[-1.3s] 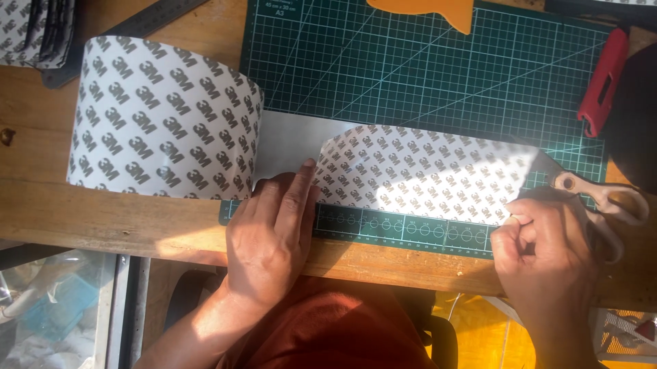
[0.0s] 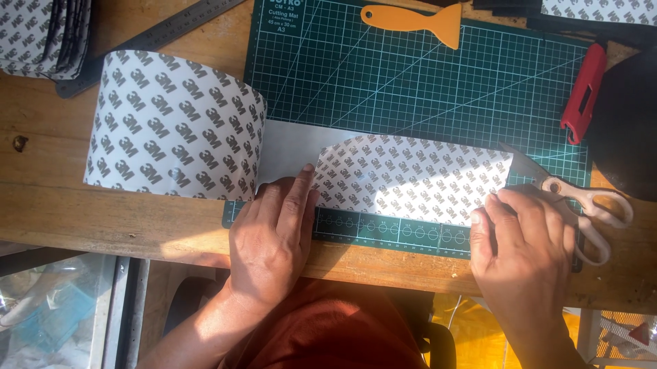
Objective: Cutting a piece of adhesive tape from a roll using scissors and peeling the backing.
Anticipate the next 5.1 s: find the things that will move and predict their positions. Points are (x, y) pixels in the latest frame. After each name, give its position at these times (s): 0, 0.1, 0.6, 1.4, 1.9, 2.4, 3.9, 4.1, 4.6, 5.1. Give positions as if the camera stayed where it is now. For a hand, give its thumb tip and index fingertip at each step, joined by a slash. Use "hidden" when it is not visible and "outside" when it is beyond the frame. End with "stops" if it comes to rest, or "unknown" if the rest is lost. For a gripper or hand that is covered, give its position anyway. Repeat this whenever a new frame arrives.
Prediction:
right hand: (479, 215)/(488, 203) (480, 212)/(487, 203) (487, 225)/(477, 183) (481, 229)/(465, 180) (482, 226)/(466, 180) (451, 204)/(467, 182) (449, 221)/(427, 168) (447, 219)/(414, 167) (435, 217)/(398, 168) (422, 216)/(381, 170)

